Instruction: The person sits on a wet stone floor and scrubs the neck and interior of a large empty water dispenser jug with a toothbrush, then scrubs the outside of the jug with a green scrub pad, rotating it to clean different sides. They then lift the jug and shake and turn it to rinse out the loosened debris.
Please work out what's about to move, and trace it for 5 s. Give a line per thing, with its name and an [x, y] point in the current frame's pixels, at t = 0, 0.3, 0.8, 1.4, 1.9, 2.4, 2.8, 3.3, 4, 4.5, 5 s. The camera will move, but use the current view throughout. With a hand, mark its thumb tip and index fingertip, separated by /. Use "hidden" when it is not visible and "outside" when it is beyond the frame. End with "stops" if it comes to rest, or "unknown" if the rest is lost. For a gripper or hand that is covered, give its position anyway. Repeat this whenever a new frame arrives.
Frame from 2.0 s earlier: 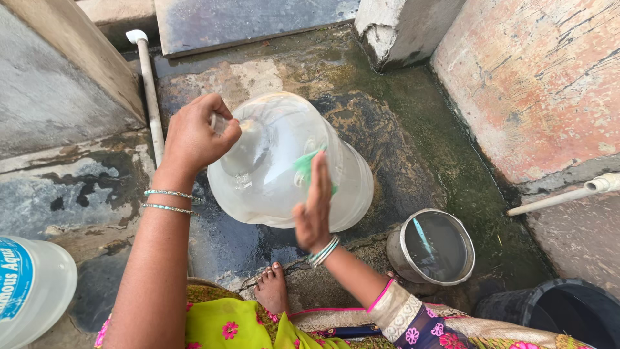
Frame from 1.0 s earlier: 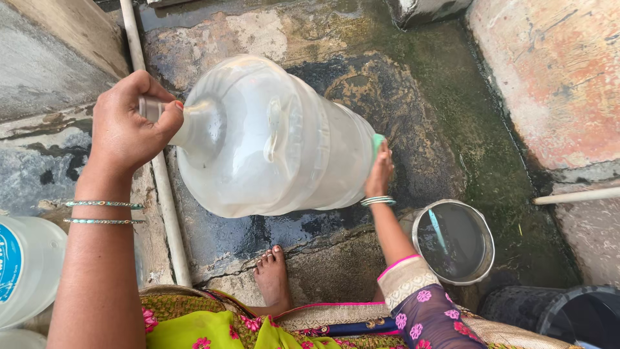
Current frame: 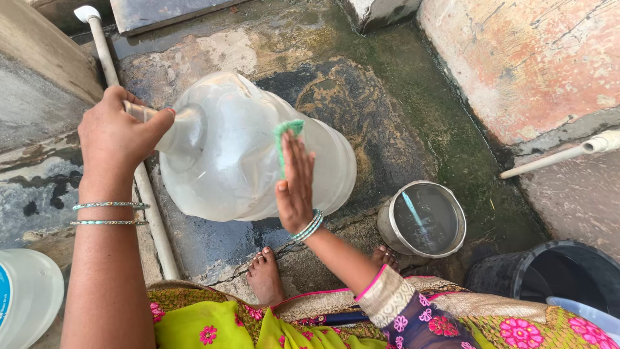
large clear unlabeled water jug: [254, 150] [253, 151] [260, 151] [270, 151] [284, 157] [289, 134] [290, 162] [269, 143] [251, 143] [251, 145] [265, 129]
green scrub pad: [287, 138] [356, 158] [281, 163] [298, 167] [337, 116] [272, 149] [310, 93] [322, 127] [342, 147] [392, 161] [434, 173]
left hand: [168, 113]/[138, 110] [174, 115]/[145, 109] [183, 104]/[153, 102] [213, 99]/[187, 92] [243, 97]/[217, 83] [247, 85]/[223, 76] [287, 96]/[272, 90] [226, 91]/[215, 88] [161, 109]/[152, 108] [146, 110]/[139, 112] [186, 89]/[183, 84]
right hand: [290, 184]/[292, 141] [350, 162]/[357, 149] [256, 221]/[273, 168] [279, 224]/[287, 172] [363, 119]/[337, 93] [269, 185]/[267, 144] [289, 143]/[293, 101] [314, 170]/[320, 133] [339, 164]/[347, 140] [359, 166]/[342, 162] [426, 172]/[442, 170]

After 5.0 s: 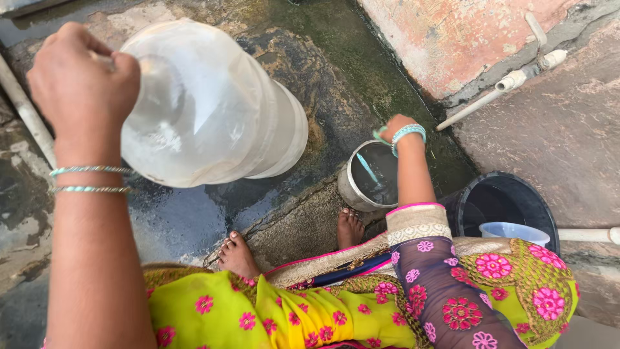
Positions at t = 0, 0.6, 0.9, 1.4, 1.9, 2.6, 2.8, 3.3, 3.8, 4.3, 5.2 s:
large clear unlabeled water jug: [208, 109] [214, 106] [209, 112] [187, 126] [187, 122] [190, 127] [191, 121] [195, 123] [204, 117] [208, 114] [226, 110]
green scrub pad: [381, 135] [376, 138] [288, 96] [299, 120] [271, 102] [303, 110] [229, 104] [284, 98] [207, 168] [235, 126] [218, 159]
left hand: [106, 71]/[101, 66] [121, 61]/[108, 59] [118, 70]/[102, 71] [58, 107]/[51, 112] [59, 100]/[47, 105] [76, 102]/[49, 109] [71, 94]/[43, 102] [102, 96]/[69, 95] [101, 75]/[67, 79] [131, 70]/[97, 67] [191, 63]/[157, 57]
right hand: [374, 135]/[387, 131] [373, 113]/[369, 120] [300, 88]/[290, 82] [290, 118]/[298, 109] [277, 122]/[276, 103] [318, 109]/[306, 105] [267, 136]/[241, 101] [291, 92]/[283, 92] [203, 214]/[206, 153] [228, 183]/[240, 125] [195, 215]/[185, 169]

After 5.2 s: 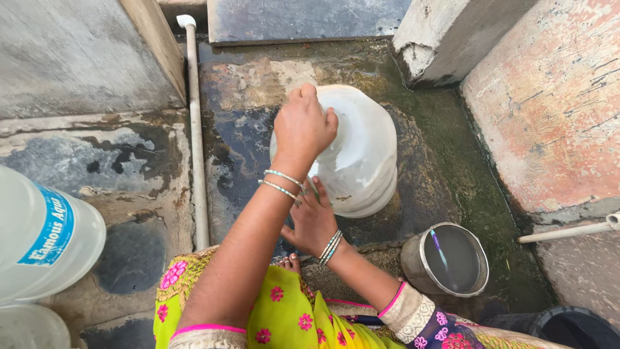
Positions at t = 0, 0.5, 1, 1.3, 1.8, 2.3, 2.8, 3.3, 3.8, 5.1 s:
large clear unlabeled water jug: [339, 152] [349, 184] [332, 160] [322, 160] [305, 150] [311, 149] [318, 162] [315, 159] [320, 160] [346, 159]
green scrub pad: [312, 187] [340, 166] [372, 142] [372, 150] [325, 169] [388, 176] [394, 190] [353, 142] [415, 163] [445, 147]
left hand: [331, 110]/[310, 99] [347, 133]/[343, 128] [297, 103]/[290, 103] [272, 107]/[266, 104] [226, 97]/[219, 103] [239, 100]/[231, 102] [272, 120]/[238, 111] [261, 116]/[238, 111] [272, 112]/[252, 108] [315, 101]/[296, 89]
right hand: [274, 225]/[284, 184] [342, 129]/[336, 120] [378, 165]/[378, 142] [387, 167]/[383, 153] [337, 199]/[335, 166] [386, 177]/[390, 174] [400, 176]/[377, 173] [349, 170]/[357, 145] [422, 158]/[422, 154] [448, 163]/[470, 125]

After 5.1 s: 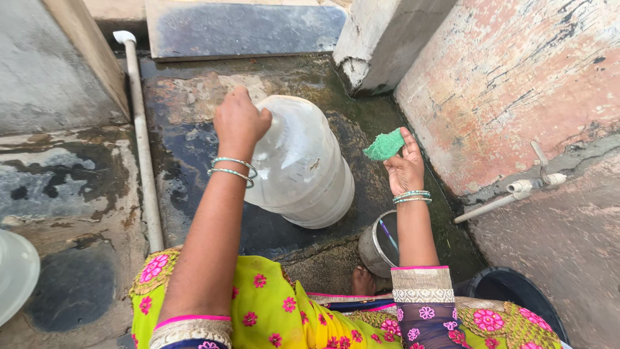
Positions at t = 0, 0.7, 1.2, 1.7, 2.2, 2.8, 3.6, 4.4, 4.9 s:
large clear unlabeled water jug: [298, 163] [296, 166] [301, 169] [303, 163] [285, 165] [276, 166] [267, 163] [276, 166] [281, 165]
green scrub pad: [385, 145] [358, 127] [288, 108] [274, 170] [315, 124] [287, 168] [341, 217] [301, 162] [307, 127]
left hand: [264, 110]/[244, 100] [263, 116]/[241, 107] [273, 112]/[267, 111] [264, 108]/[258, 110] [242, 113]/[240, 114] [213, 112]/[214, 115] [188, 107]/[185, 112] [220, 119]/[192, 114] [236, 121]/[226, 121]
right hand: [388, 159]/[402, 125] [349, 148]/[363, 102] [295, 114]/[287, 103] [226, 195]/[228, 173] [317, 150]/[322, 125] [278, 203]/[289, 159] [355, 190]/[336, 189] [299, 190]/[304, 165] [327, 157]/[313, 128]

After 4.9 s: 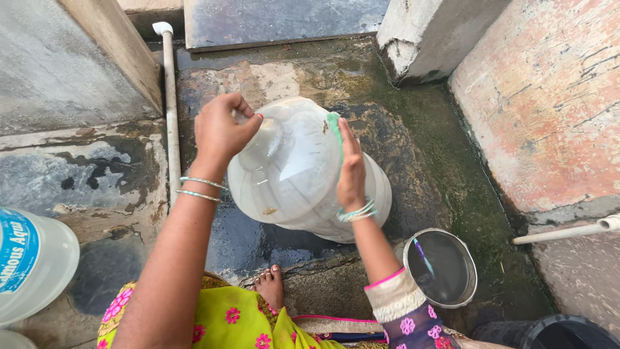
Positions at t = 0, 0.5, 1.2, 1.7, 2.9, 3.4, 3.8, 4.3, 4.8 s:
large clear unlabeled water jug: [305, 169] [320, 168] [305, 161] [283, 160] [292, 187] [281, 183] stops
green scrub pad: [335, 128] [346, 110] [359, 149] hidden [430, 233] [361, 189] [363, 201] [365, 213] [368, 227]
left hand: [258, 120]/[247, 120] [315, 130]/[305, 117] [254, 119]/[252, 115] [179, 115]/[180, 111] [351, 179]/[346, 154] [343, 177]/[349, 163] [337, 181]/[344, 168] [335, 182]/[341, 169] [336, 175]/[342, 164]
right hand: [354, 165]/[343, 128] [350, 128]/[343, 111] [358, 166]/[367, 141] [395, 180]/[372, 175] [440, 216]/[435, 207] [364, 196]/[365, 181] [353, 208]/[341, 209] [387, 201]/[347, 201] [369, 202]/[359, 203]

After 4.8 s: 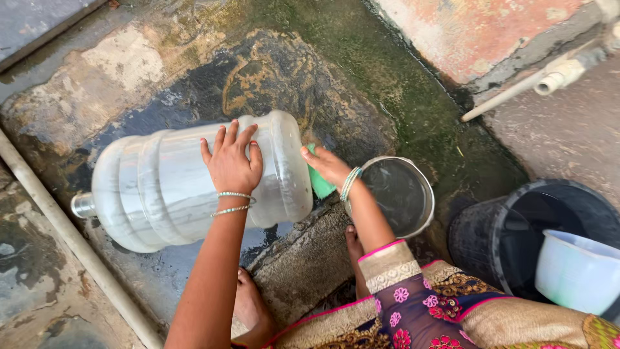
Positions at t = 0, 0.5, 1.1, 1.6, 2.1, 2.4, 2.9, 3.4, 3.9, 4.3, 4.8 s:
large clear unlabeled water jug: [200, 182] [212, 187] [231, 184] [256, 176] [254, 169] [247, 165] [252, 160] [250, 160] [252, 164] [253, 155] [255, 156]
green scrub pad: [318, 174] [383, 171] [263, 153] [203, 156] [248, 151] [308, 126] [339, 92] [199, 177] [213, 117] [246, 199] [213, 136]
left hand: [253, 144]/[255, 127] [267, 130]/[260, 105] [171, 164]/[144, 152] [169, 170]/[169, 152] [151, 153]/[165, 146] [161, 161]/[140, 132] [196, 178]/[137, 178] [164, 164]/[143, 159] [162, 168]/[142, 155] [160, 158]/[147, 146] [164, 158]/[153, 146]
right hand: [305, 151]/[300, 152] [377, 166]/[380, 161] [251, 166]/[251, 137] [189, 184]/[176, 163] [232, 184]/[231, 148] [285, 149]/[293, 114] [302, 100]/[341, 88] [197, 221]/[191, 177] [182, 130]/[191, 117] [235, 226]/[217, 203] [201, 166]/[194, 132]

